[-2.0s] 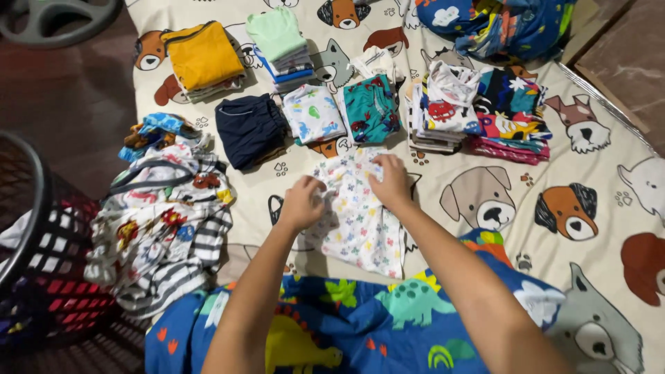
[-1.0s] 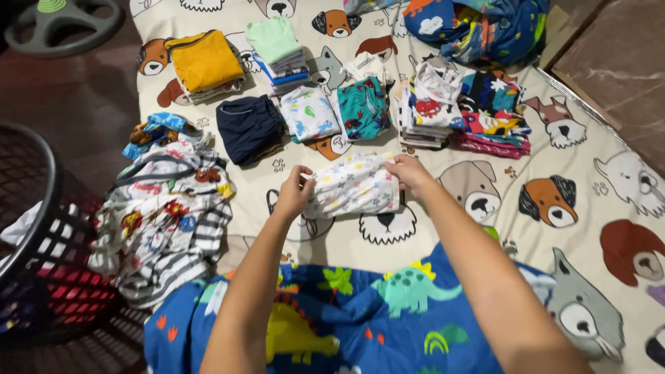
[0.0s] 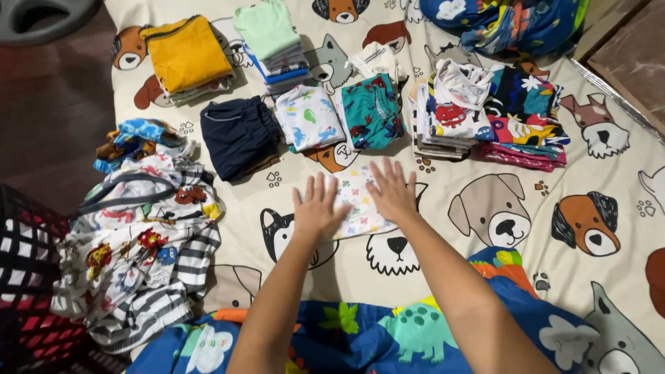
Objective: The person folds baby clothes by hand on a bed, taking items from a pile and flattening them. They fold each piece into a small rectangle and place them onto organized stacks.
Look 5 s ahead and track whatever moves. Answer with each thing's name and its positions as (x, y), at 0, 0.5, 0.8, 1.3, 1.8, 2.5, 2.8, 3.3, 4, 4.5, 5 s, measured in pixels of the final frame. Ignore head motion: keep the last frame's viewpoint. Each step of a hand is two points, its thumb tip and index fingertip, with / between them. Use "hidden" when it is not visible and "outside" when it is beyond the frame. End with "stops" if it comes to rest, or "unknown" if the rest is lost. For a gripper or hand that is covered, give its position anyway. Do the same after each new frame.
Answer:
white baby shorts with small pastel print: (355, 204) (359, 202) (340, 211) (336, 257) (342, 223) (352, 216) (350, 211) (330, 217) (338, 218) (342, 256) (371, 244)
left hand: (347, 204)/(332, 177) (314, 175)/(312, 185) (319, 186)/(312, 171) (327, 199)/(320, 193) (295, 203)/(290, 214) (377, 229)/(363, 191) (379, 250)/(352, 184) (324, 220)/(306, 195) (340, 227)/(328, 200) (353, 248)/(356, 167) (357, 251)/(363, 233)
right hand: (366, 186)/(371, 163) (329, 230)/(332, 194) (341, 198)/(333, 188) (353, 208)/(338, 200) (388, 170)/(382, 172) (391, 192)/(391, 192) (381, 192)/(379, 189) (340, 197)/(336, 189) (342, 208)/(366, 184) (358, 229)/(345, 222) (377, 218)/(370, 206)

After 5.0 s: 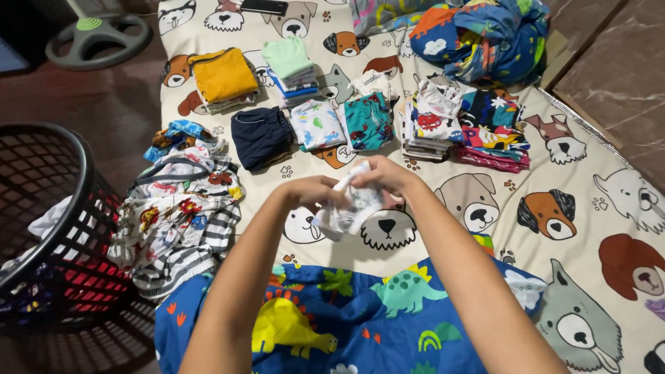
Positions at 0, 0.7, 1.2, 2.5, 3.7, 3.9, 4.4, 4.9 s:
white baby shorts with small pastel print: (350, 203) (359, 154) (360, 120) (362, 110) stops
white baby shorts with red and yellow cartoon print: (168, 214) (168, 214) (168, 214) (168, 214) (318, 185) (317, 198) (307, 182) (324, 182)
left hand: (340, 210)/(347, 201) (345, 167)/(343, 138) (354, 142)/(337, 119) (242, 185)/(223, 156) (308, 157)/(308, 157) (325, 151)/(326, 151) (288, 154)/(300, 133) (283, 158)/(287, 158)
right hand: (356, 187)/(352, 180) (367, 154)/(364, 146) (372, 126)/(383, 105) (259, 191)/(252, 161) (357, 142)/(365, 130) (323, 173)/(326, 152) (345, 154)/(341, 132) (359, 143)/(360, 139)

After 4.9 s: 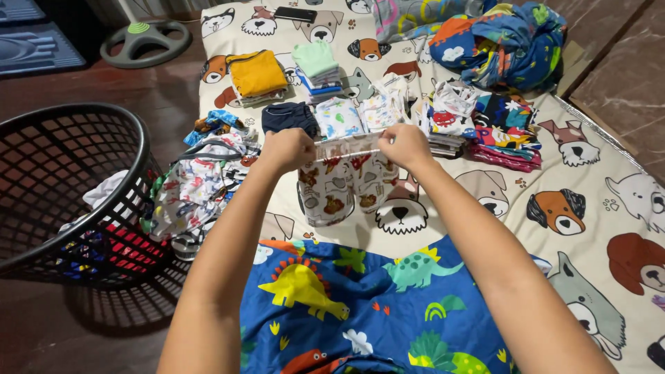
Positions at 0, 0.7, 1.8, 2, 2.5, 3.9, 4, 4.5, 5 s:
white baby shorts with red and yellow cartoon print: (346, 179) (354, 170) (343, 174) (347, 163) (384, 126) (366, 193) (365, 191) (356, 167) (351, 197)
left hand: (308, 155)/(312, 156) (320, 151)/(312, 145) (324, 126)/(315, 120) (322, 121)/(319, 122) (337, 106)/(337, 105) (335, 199)/(331, 203) (328, 194)/(325, 195) (313, 166)/(316, 158) (323, 165)/(317, 155)
right hand: (380, 144)/(382, 141) (388, 142)/(397, 141) (374, 161)/(376, 158) (401, 131)/(398, 130) (439, 93)/(441, 93) (373, 161)/(378, 158) (376, 162)/(377, 154) (400, 153)/(401, 147) (379, 158)/(392, 148)

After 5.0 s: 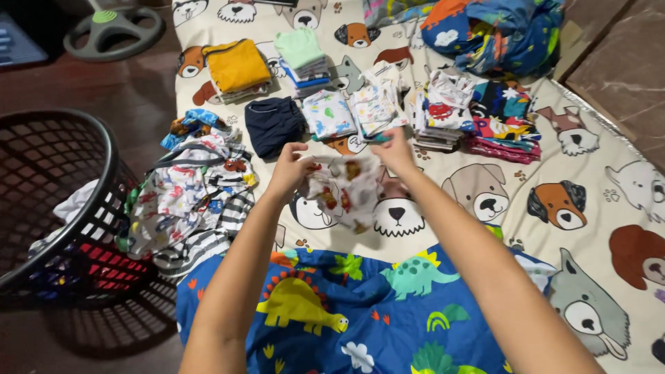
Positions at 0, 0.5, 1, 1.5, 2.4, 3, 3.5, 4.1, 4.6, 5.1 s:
white baby shorts with red and yellow cartoon print: (343, 189) (334, 190) (353, 151) (354, 179) (353, 184) (341, 195) (337, 191) (346, 203) (362, 162) (383, 115)
left hand: (312, 157)/(306, 146) (311, 187)/(319, 165) (310, 167)/(305, 159) (348, 194)/(354, 185) (361, 219)/(356, 184) (325, 191)/(324, 189) (327, 195)/(315, 205) (349, 202)/(360, 184) (344, 165)/(343, 163) (366, 115)/(364, 103)
right hand: (371, 147)/(384, 136) (327, 168)/(319, 164) (389, 153)/(384, 135) (380, 176)/(368, 168) (375, 180)/(382, 166) (344, 180)/(347, 179) (336, 207)/(337, 184) (363, 206)/(348, 178) (378, 168)/(368, 155) (396, 132)/(397, 121)

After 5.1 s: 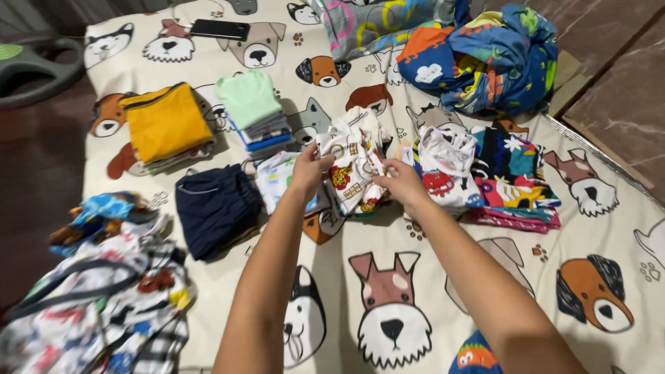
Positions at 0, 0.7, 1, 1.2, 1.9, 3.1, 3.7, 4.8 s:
white baby shorts with red and yellow cartoon print: (353, 171) (349, 162) (338, 165) (350, 162) stops
white animal-print baby shirt with gray collar: (73, 301) (73, 301) (73, 301) (73, 301) (137, 257) (324, 233) (330, 239) (334, 221)
left hand: (333, 158)/(330, 141) (371, 159)/(363, 134) (362, 163)/(354, 137) (322, 200)/(313, 168) (108, 280)/(74, 271) (196, 180)/(207, 168) (268, 283)/(260, 279) (249, 257)/(237, 248)
right hand: (374, 181)/(373, 164) (376, 154)/(366, 155) (364, 167)/(374, 150) (340, 183)/(352, 148) (180, 295)/(163, 247) (377, 201)/(379, 189) (399, 257)/(391, 246) (414, 210)/(416, 214)

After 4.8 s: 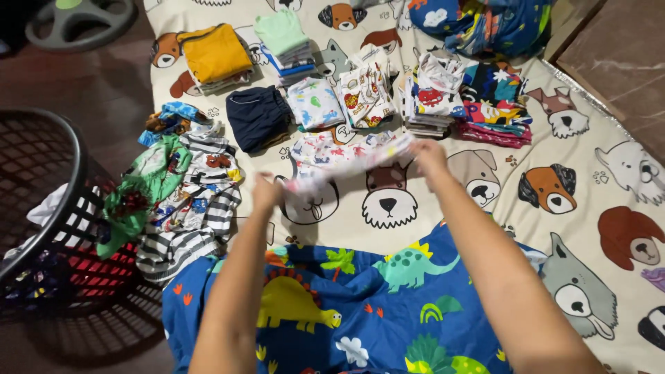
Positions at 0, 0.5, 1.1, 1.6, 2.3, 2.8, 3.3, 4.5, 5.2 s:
white animal-print baby shirt with gray collar: (345, 160) (339, 134) (331, 137) (337, 166) (335, 162) (338, 170) stops
left hand: (278, 182)/(267, 176) (239, 110)/(243, 101) (243, 107)/(253, 112) (270, 135)/(261, 137) (272, 182)/(267, 171) (277, 209)/(288, 177) (335, 200)/(326, 177) (290, 190)/(289, 183) (294, 195)/(291, 182)
right hand: (410, 146)/(411, 149) (441, 71)/(438, 74) (409, 113)/(410, 87) (402, 131)/(405, 113) (399, 167)/(405, 148) (398, 182)/(406, 161) (336, 195)/(335, 172) (313, 186)/(311, 179) (318, 194)/(314, 177)

